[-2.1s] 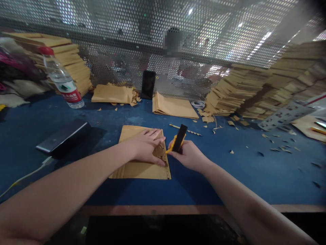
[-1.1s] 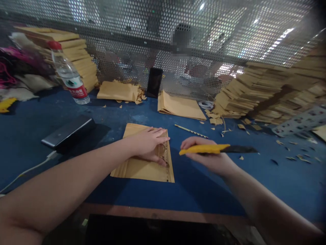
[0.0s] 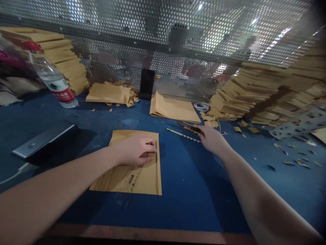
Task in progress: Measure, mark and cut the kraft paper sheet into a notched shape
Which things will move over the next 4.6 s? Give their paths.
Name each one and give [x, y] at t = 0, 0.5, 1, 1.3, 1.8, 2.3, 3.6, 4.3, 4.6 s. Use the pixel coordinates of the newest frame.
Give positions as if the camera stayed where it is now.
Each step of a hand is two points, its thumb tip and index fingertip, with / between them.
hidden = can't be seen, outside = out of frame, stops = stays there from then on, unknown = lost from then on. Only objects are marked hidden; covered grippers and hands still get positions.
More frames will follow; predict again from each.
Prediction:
clear plastic ruler: [130, 180] [131, 180] [134, 179] [143, 169] [144, 166] [152, 164] stops
left hand: [152, 160]/[155, 152] [153, 159]/[159, 150] [151, 157]/[158, 150] [156, 153]/[156, 140] [151, 167]/[159, 139] [156, 169]/[157, 136] [154, 172]/[158, 136] [152, 169]/[158, 136] [152, 169]/[158, 136]
right hand: [194, 133]/[195, 127] [189, 132]/[189, 125] [160, 174]/[160, 157] [162, 177]/[160, 152] [163, 172]/[159, 159] [162, 189]/[154, 161] [161, 183]/[157, 162] [163, 177]/[158, 162] [164, 170]/[157, 160]

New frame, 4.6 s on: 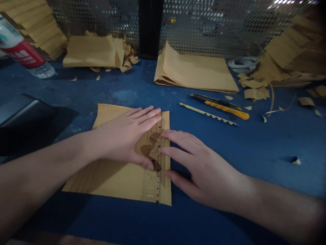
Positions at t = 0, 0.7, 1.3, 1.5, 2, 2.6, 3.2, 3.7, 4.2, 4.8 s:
left hand: [151, 164]/[163, 115] [152, 164]/[162, 116] [151, 163]/[162, 116] [151, 165]/[162, 116] [150, 167]/[163, 116] [148, 171]/[164, 116] [151, 174]/[163, 115] [149, 172]/[163, 115] [150, 174]/[162, 115] [152, 183]/[161, 116]

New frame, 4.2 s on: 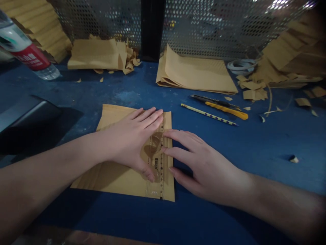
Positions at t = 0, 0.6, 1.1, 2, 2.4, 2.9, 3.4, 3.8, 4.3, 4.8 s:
clear plastic ruler: [157, 155] [156, 156] [155, 154] [152, 156] [153, 155] [154, 155] [155, 155] [156, 154] [147, 173] [185, 204]
kraft paper sheet: [130, 152] [130, 152] [128, 154] [130, 151] [130, 151] [125, 153] [122, 154] [125, 152] stops
left hand: [153, 172]/[164, 116] [156, 180]/[163, 116] [152, 177]/[162, 116] [150, 188]/[160, 115] [150, 181]/[160, 116] [149, 179]/[161, 117] [150, 175]/[161, 116] [151, 178]/[162, 117] [152, 134]/[155, 123] [151, 128]/[157, 113]
right hand: [174, 165]/[164, 156] [179, 148]/[185, 154] [171, 141]/[186, 153] [161, 117]/[167, 114] [163, 124]/[169, 121] [164, 147]/[175, 157] [171, 185]/[185, 201] [172, 215]/[187, 242] outside/[129, 224] unknown

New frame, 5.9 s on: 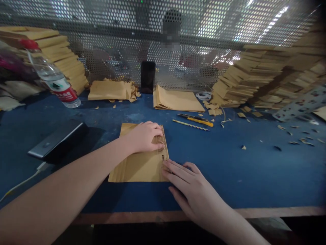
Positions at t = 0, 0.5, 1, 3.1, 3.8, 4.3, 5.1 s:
yellow and black utility knife: [197, 120] [197, 120] [197, 120] hidden [173, 128] [173, 123] [171, 111]
left hand: [163, 144]/[162, 135] [166, 158]/[165, 134] [163, 166]/[164, 133] [164, 171]/[162, 131] stops

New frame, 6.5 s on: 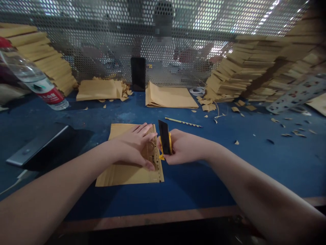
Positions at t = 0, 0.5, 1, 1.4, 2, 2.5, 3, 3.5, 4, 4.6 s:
yellow and black utility knife: [165, 140] [169, 163] [185, 115] [190, 105] [187, 113] [189, 116] stops
clear plastic ruler: [154, 153] [154, 153] [153, 153] [149, 153] [147, 154] [143, 156] [141, 157] [142, 156] [152, 154] [152, 155]
left hand: [151, 170]/[157, 133] [151, 166]/[156, 132] [156, 157]/[156, 131] [150, 138]/[149, 128] [149, 136]/[149, 128] [149, 135]/[148, 127] [150, 135]/[150, 128] [148, 138]/[151, 129] [152, 164]/[154, 130] [151, 165]/[153, 130]
right hand: [166, 158]/[167, 157] [177, 178]/[171, 182] [173, 125]/[171, 123] [185, 110]/[188, 107] [184, 114]/[185, 110] [162, 132]/[158, 129] [161, 144]/[154, 152] [159, 145]/[167, 144] [157, 151]/[156, 139] [157, 148]/[155, 138]

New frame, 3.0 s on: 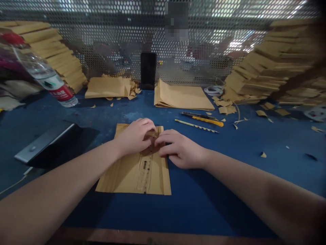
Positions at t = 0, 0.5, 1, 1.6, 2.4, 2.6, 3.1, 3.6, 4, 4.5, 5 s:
clear plastic ruler: [146, 162] [147, 161] [158, 160] stops
left hand: [157, 138]/[157, 130] [154, 141]/[159, 132] [157, 171]/[162, 132] [156, 173]/[161, 132] [157, 171]/[162, 131] stops
right hand: [169, 150]/[161, 158] [166, 151]/[175, 150] [163, 157]/[163, 143] [164, 153]/[162, 142] [163, 152]/[161, 139] [163, 152]/[162, 139] [172, 130]/[175, 130] [173, 136]/[175, 137] [174, 136]/[176, 137] [174, 137]/[176, 138] [171, 136]/[180, 142]

